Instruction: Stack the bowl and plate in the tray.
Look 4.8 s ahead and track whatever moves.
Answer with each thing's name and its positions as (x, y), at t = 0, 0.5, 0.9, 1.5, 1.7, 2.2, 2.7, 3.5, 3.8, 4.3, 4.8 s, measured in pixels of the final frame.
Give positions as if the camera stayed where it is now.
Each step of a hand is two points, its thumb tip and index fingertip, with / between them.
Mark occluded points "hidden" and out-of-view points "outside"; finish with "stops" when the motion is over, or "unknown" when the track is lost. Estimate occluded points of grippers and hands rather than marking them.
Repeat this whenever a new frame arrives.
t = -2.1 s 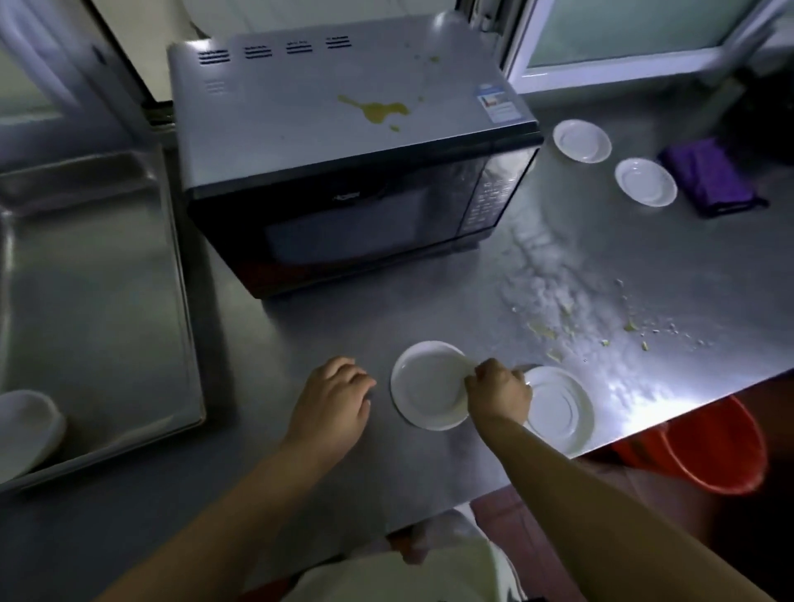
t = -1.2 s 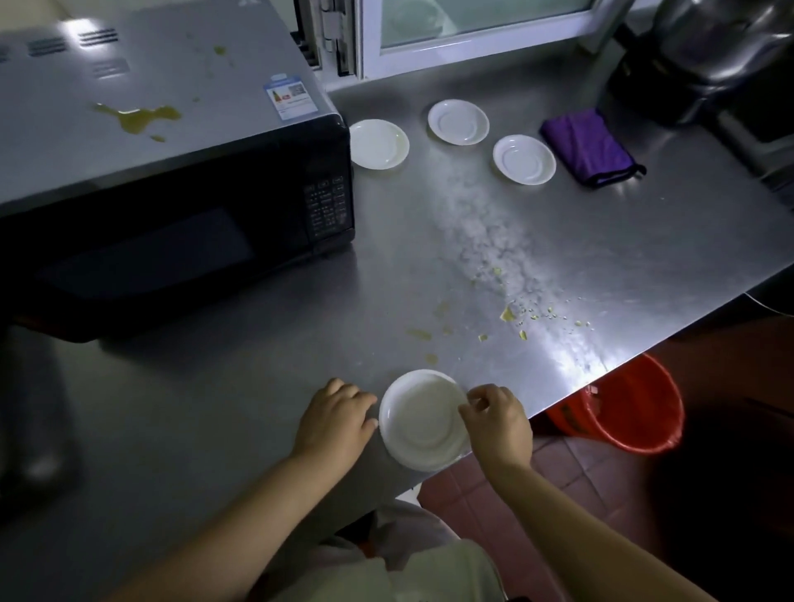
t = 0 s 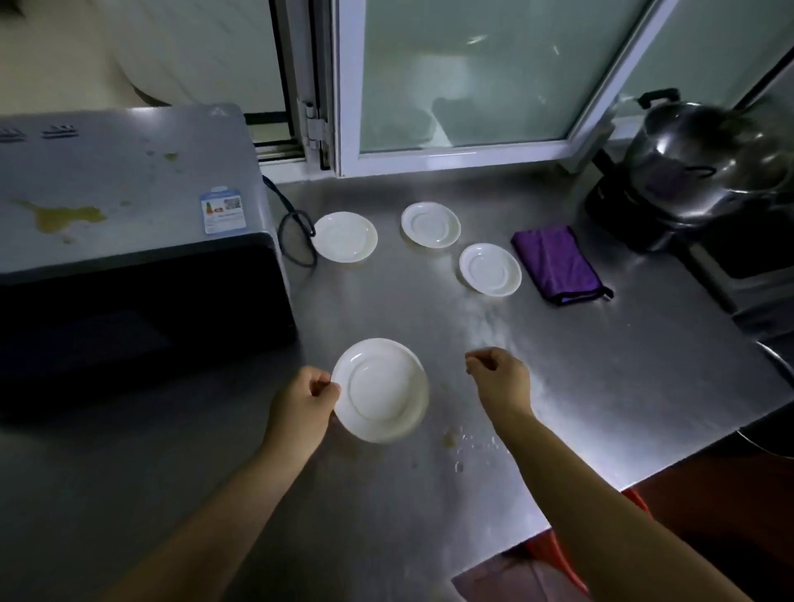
small white plate: (380, 390) (399, 337) (402, 307) (406, 299) (406, 298) (411, 298) (411, 298) (411, 298) hidden hidden hidden
small white plate: (490, 269) (492, 265) (483, 265) (431, 219) (429, 223) (387, 206) (345, 231) (397, 248) (413, 275) (419, 278) (378, 311)
left hand: (333, 382)/(333, 382) (386, 323)/(385, 318) (392, 295)/(390, 289) (384, 287)/(388, 281) (379, 283)/(385, 275) (358, 281)/(363, 270) (329, 304)/(334, 292) (363, 295)/(369, 286) (385, 299)/(391, 301) (397, 297)/(409, 295) (348, 331)/(349, 326)
right hand: (470, 360)/(465, 358) (513, 271)/(523, 260) (518, 257)/(515, 253) (457, 215)/(459, 213) (456, 216)/(458, 218) (412, 205)/(415, 201) (372, 222)/(376, 227) (427, 245)/(430, 241) (443, 265)/(444, 264) (449, 279)/(444, 279) (414, 310)/(410, 301)

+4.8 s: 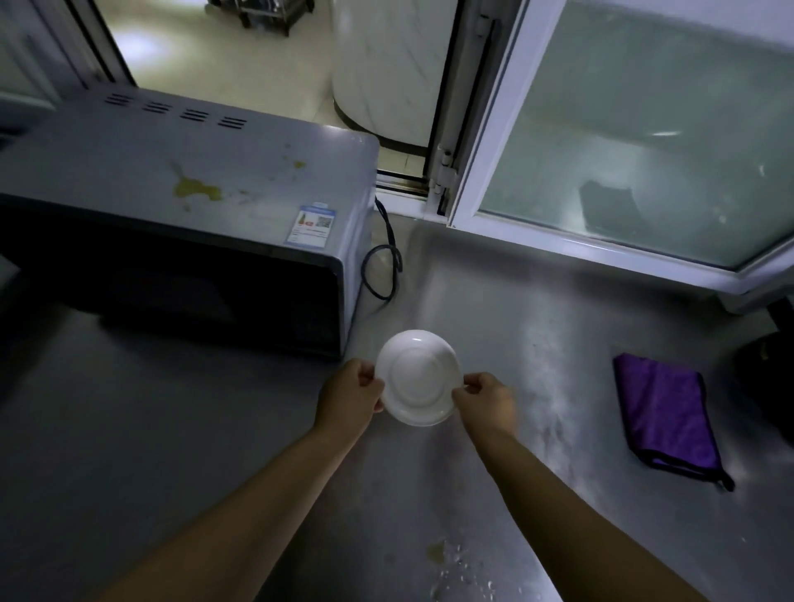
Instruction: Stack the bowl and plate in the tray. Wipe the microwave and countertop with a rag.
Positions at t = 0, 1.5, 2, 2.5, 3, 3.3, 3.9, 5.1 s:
small white plate: (418, 377) outside outside outside outside hidden hidden hidden
purple rag with black trim: (669, 417) (669, 417) (669, 417) (669, 417) (669, 417) (669, 417) (669, 417) (531, 426)
left hand: (377, 384)/(380, 380) outside outside outside outside (139, 373)/(163, 366) (503, 425)/(515, 414) (520, 384)/(541, 325)
right hand: (457, 394)/(458, 382) outside outside outside (51, 421)/(21, 402) (258, 462)/(232, 447) (646, 452)/(636, 440) (591, 406)/(596, 406)

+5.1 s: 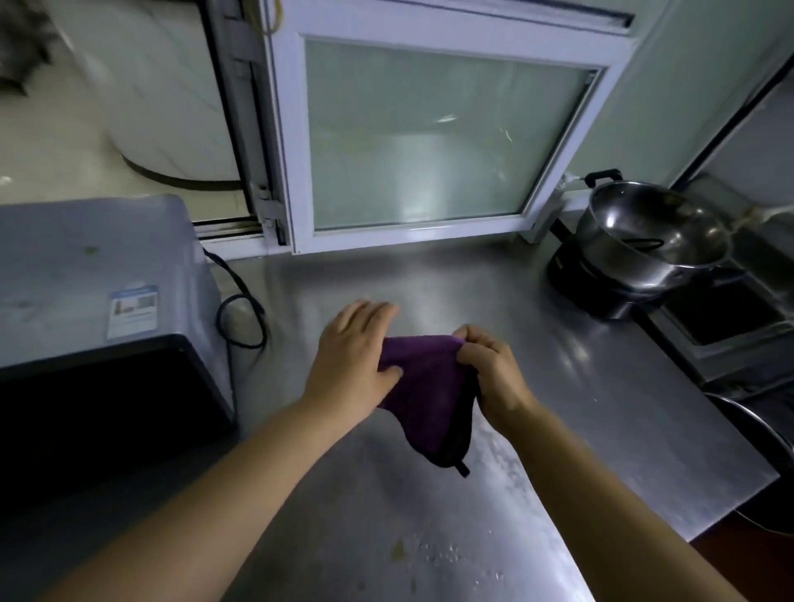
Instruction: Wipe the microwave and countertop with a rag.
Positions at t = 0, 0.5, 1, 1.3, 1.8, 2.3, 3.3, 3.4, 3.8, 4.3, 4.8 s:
purple rag with black trim: (429, 395) (247, 375) (177, 358) (172, 360) (179, 272) (176, 300) (165, 208) (162, 218) (174, 279) (163, 319) (151, 234)
left hand: (396, 368)/(393, 312) (160, 342)/(165, 332) (38, 321)/(19, 347) (11, 313)/(35, 328) outside outside outside outside outside outside outside
right hand: (452, 359)/(452, 358) (192, 414)/(230, 353) (110, 348)/(94, 341) outside/(69, 337) (105, 300)/(82, 260) (103, 314)/(76, 275) (92, 215)/(74, 187) (83, 226)/(66, 198) (51, 305)/(32, 262) (15, 370)/outside (36, 243)/(25, 211)

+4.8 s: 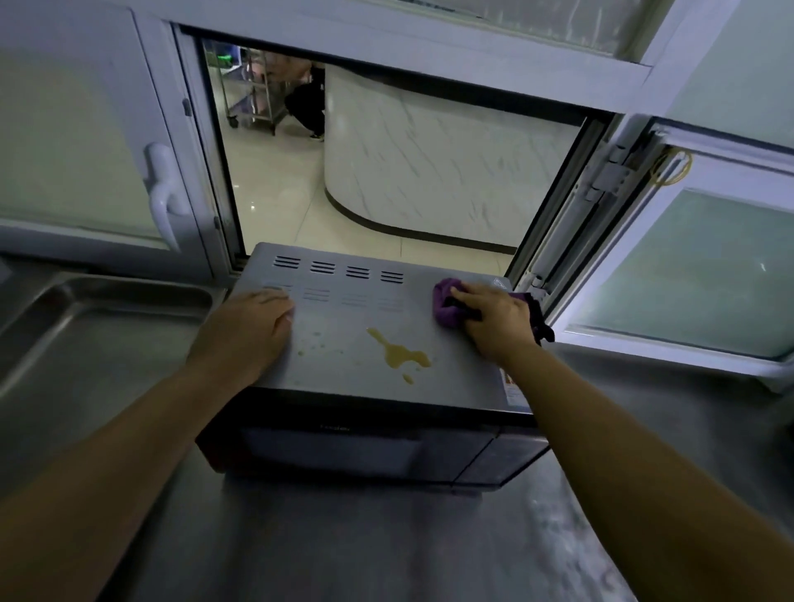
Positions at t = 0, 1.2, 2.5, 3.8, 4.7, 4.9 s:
purple rag with black trim: (478, 308) (450, 365) (391, 351) (400, 263) (339, 383) (337, 349)
left hand: (279, 313)/(282, 300) (273, 317)/(273, 323) (275, 313)/(277, 313) (280, 314)/(283, 304) (216, 327)/(226, 326) (220, 333)/(231, 315)
right hand: (459, 312)/(451, 286) (413, 377)/(416, 345) (357, 370)/(356, 332) (371, 272)/(369, 250) (300, 416)/(304, 359) (306, 365)/(306, 321)

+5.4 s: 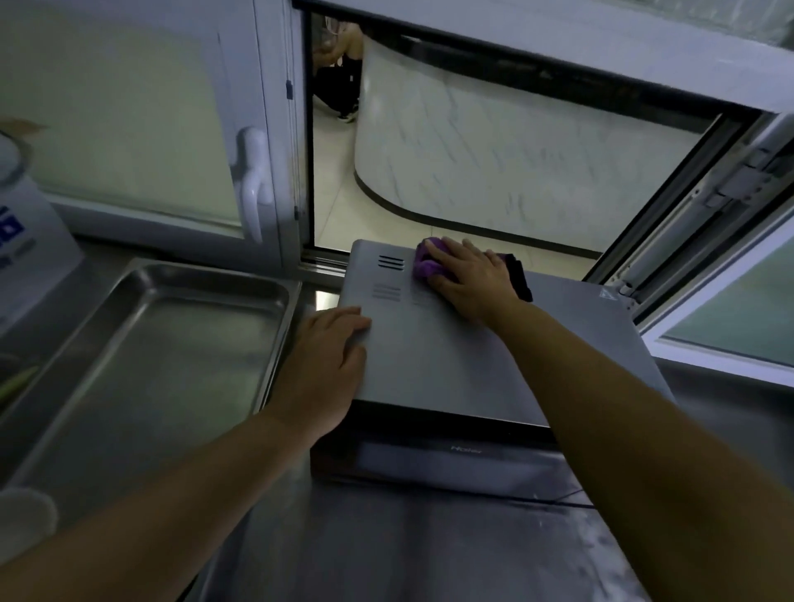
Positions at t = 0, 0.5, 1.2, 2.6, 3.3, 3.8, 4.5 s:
purple rag with black trim: (459, 266) (449, 286) (419, 397) (366, 299) (440, 412) (597, 436) (679, 432)
left hand: (354, 339)/(366, 316) (342, 337)/(358, 319) (288, 332)/(300, 332) (230, 375)/(254, 370) (335, 387)/(341, 353) (501, 414)/(505, 381) (441, 375)/(436, 362)
right hand: (428, 272)/(428, 240) (411, 297)/(408, 261) (382, 427)/(368, 363) (325, 315)/(317, 283) (399, 433)/(394, 378) (563, 456)/(551, 406) (639, 446)/(621, 400)

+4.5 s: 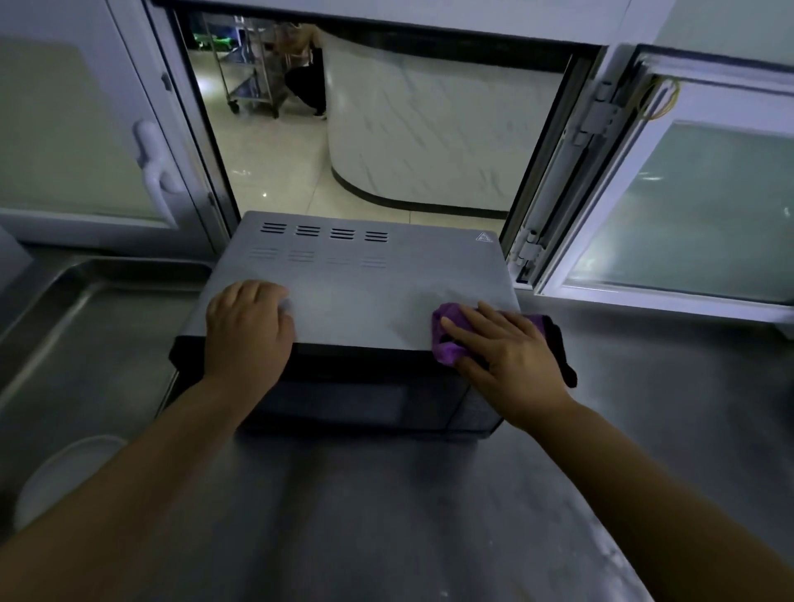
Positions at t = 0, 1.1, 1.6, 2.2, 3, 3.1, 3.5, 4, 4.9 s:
purple rag with black trim: (490, 338) (286, 303) (485, 308) (396, 287) (289, 260) (330, 261) (477, 271) (457, 266) (299, 236)
left hand: (279, 309)/(279, 300) (154, 322)/(166, 307) (348, 330)/(350, 317) (228, 314)/(233, 305) (167, 306)/(177, 293) (207, 300)/(217, 288) (357, 305)/(359, 295) (279, 275)/(274, 271) (218, 279)/(218, 286)
right hand: (454, 353)/(446, 317) (249, 314)/(242, 279) (457, 310)/(459, 279) (355, 285)/(362, 258) (253, 260)/(258, 236) (297, 262)/(302, 238) (454, 270)/(457, 247) (423, 262)/(429, 243) (270, 238)/(267, 217)

